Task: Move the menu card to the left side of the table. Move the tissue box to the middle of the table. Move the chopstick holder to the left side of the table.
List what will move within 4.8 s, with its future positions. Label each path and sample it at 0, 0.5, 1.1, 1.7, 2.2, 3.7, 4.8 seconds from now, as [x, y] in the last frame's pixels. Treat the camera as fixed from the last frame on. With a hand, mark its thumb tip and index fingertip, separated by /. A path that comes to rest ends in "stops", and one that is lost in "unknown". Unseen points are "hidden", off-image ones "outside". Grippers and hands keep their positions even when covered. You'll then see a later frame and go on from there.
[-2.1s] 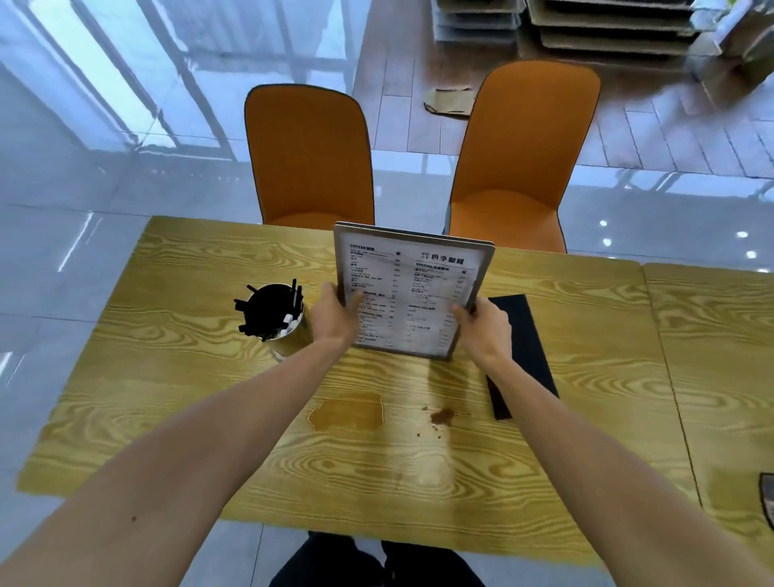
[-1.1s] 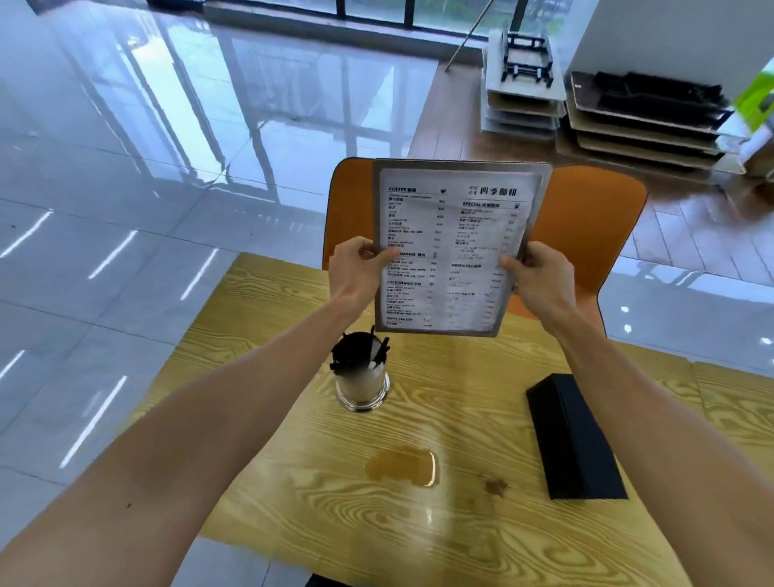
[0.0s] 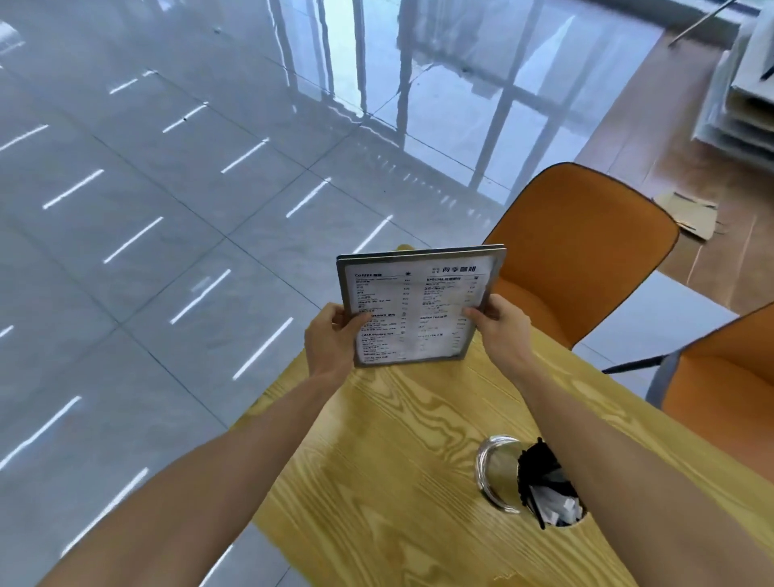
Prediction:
framed menu card: [417, 307] [395, 270] stops
metal chopstick holder with black sticks: [527, 479] [527, 479] [527, 479] [527, 479] [527, 479] [527, 479] [308, 396]
left hand: [368, 315]/[357, 322] [353, 287]/[342, 294] [417, 306]/[369, 284] outside outside [574, 543]/[500, 464] [320, 427]/[283, 386]
right hand: [469, 308]/[467, 302] [443, 261]/[446, 256] [515, 310]/[527, 287] outside outside [575, 556]/[608, 489] [303, 427]/[321, 378]

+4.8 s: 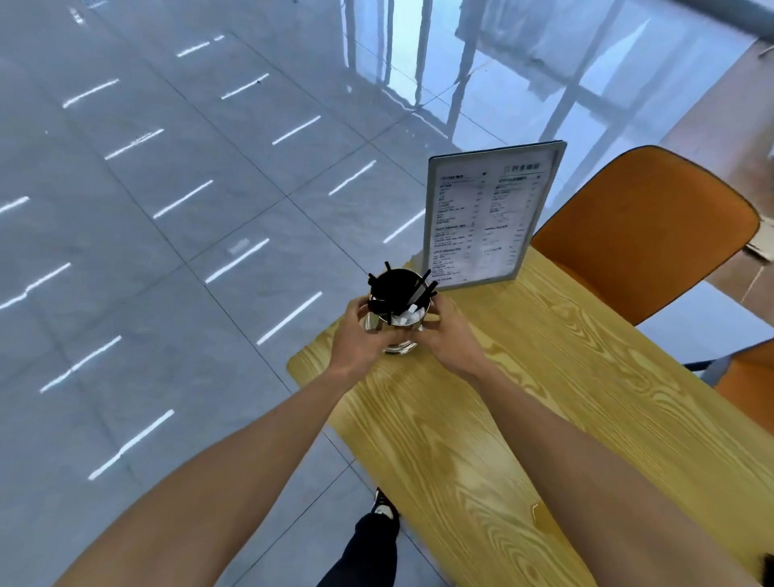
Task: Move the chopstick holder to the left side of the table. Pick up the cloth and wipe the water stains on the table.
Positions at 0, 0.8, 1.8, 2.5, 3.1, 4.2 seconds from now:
metal chopstick holder with black sticks: [399, 311] [368, 309] stops
left hand: [415, 331]/[379, 298] [419, 358]/[399, 346] outside outside outside outside
right hand: [398, 331]/[413, 296] [429, 348]/[446, 314] outside outside outside unknown

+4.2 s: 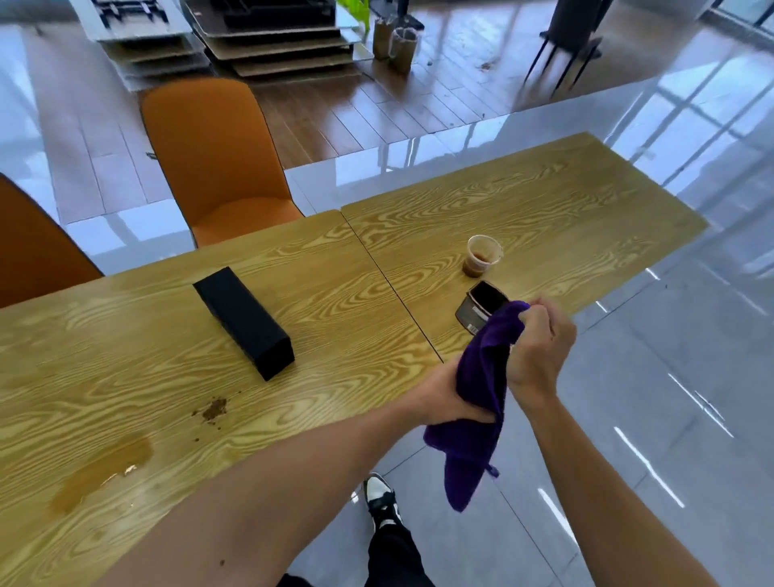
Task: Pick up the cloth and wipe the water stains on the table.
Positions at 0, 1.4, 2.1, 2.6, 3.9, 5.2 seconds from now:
purple cloth: [476, 399] outside outside [62, 507] [51, 425] [80, 395]
left hand: [495, 420]/[485, 374] outside outside [66, 542]/[59, 530] [45, 449]/[19, 429] [72, 411]/[63, 389]
right hand: [523, 316]/[523, 333] outside outside [102, 500]/[132, 490] [76, 440]/[77, 402] [100, 401]/[99, 373]

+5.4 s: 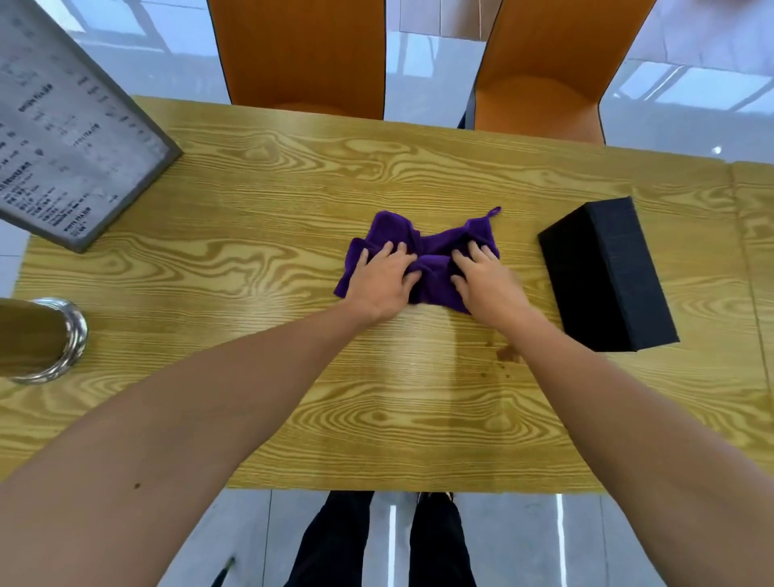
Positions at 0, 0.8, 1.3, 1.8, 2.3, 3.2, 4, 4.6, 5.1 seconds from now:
purple cloth: [423, 260] [504, 347] [504, 394] [486, 403] [487, 332] [506, 476] [515, 361] [506, 377] [507, 482]
left hand: [417, 269]/[414, 252] [517, 369]/[502, 347] [516, 436]/[506, 405] [484, 425]/[453, 381] [495, 362]/[487, 316] [509, 510]/[508, 469] [483, 362]/[473, 332] [492, 397]/[491, 367] [492, 504]/[499, 464]
right hand: [455, 273]/[456, 247] [535, 371]/[528, 357] [529, 427]/[523, 400] [519, 436]/[544, 383] [517, 366]/[509, 315] [534, 523]/[520, 490] [565, 341]/[563, 328] [519, 395]/[516, 360] [526, 508]/[517, 461]

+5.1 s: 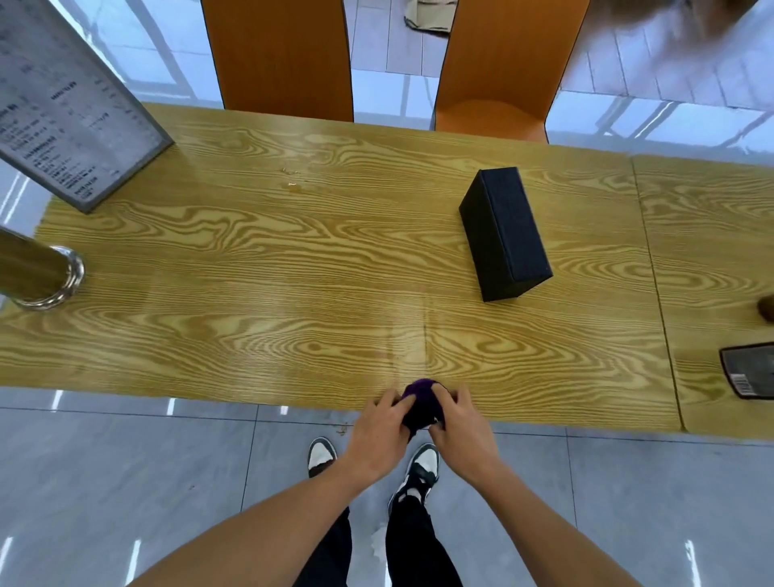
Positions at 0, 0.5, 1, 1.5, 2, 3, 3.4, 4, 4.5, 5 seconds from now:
purple cloth: [421, 403] [452, 339] [432, 369] [406, 293] [415, 337] [420, 371] [437, 389] [467, 358] [468, 358] [471, 377]
left hand: [404, 417]/[415, 388] [422, 342]/[428, 318] [428, 375]/[425, 358] [391, 303]/[387, 288] [406, 347]/[407, 327] [399, 382]/[398, 363] [444, 401]/[458, 400] [464, 366]/[456, 358] [466, 369]/[454, 345] [273, 230]/[252, 222]
right hand: [437, 425]/[432, 388] [485, 333]/[477, 312] [450, 396]/[449, 367] [438, 292]/[433, 268] [436, 359]/[432, 334] [463, 402]/[459, 362] [458, 408]/[449, 393] [503, 364]/[495, 348] [491, 378]/[497, 355] [304, 246]/[312, 219]

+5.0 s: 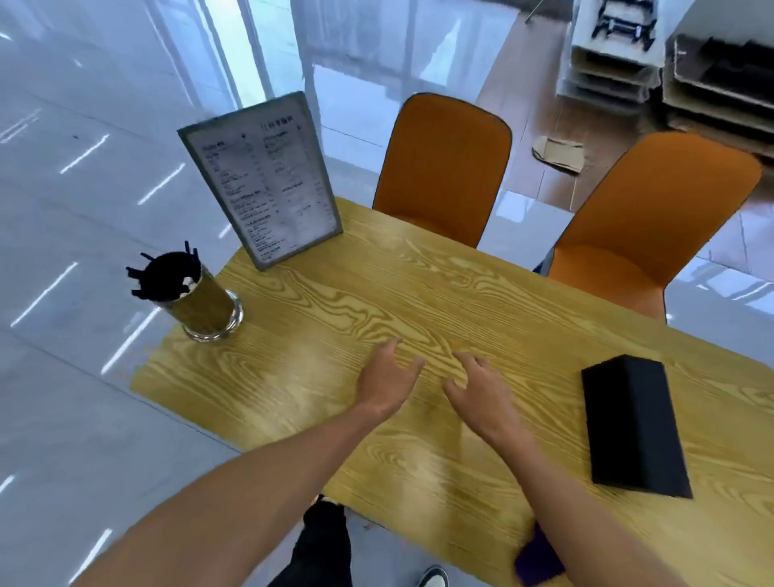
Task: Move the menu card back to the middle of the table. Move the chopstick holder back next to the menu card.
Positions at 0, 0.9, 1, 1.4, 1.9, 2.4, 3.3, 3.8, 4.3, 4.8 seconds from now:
framed menu card: [269, 182] [283, 189] [284, 190] [343, 221] [480, 298] [548, 345] [564, 351] [552, 356] stops
metal chopstick holder with black sticks: [191, 295] [191, 295] [191, 295] [191, 295] [191, 295] [191, 295] [191, 295] [191, 295] [206, 300] [284, 273]
left hand: [424, 355]/[401, 335] [254, 189]/[234, 198] [252, 189]/[234, 198] [308, 206]/[290, 210] [455, 280]/[434, 273] [528, 328]/[508, 313] [507, 340]/[482, 325] [302, 326]/[271, 325] [203, 306]/[136, 294] [277, 280]/[248, 254]
right hand: [445, 378]/[455, 351] [295, 179]/[314, 162] [301, 173]/[316, 165] [368, 204]/[379, 203] [522, 302]/[532, 296] [600, 362]/[609, 364] [599, 375]/[631, 388] [313, 307]/[339, 265] [189, 306]/[202, 257] [262, 272]/[281, 240]

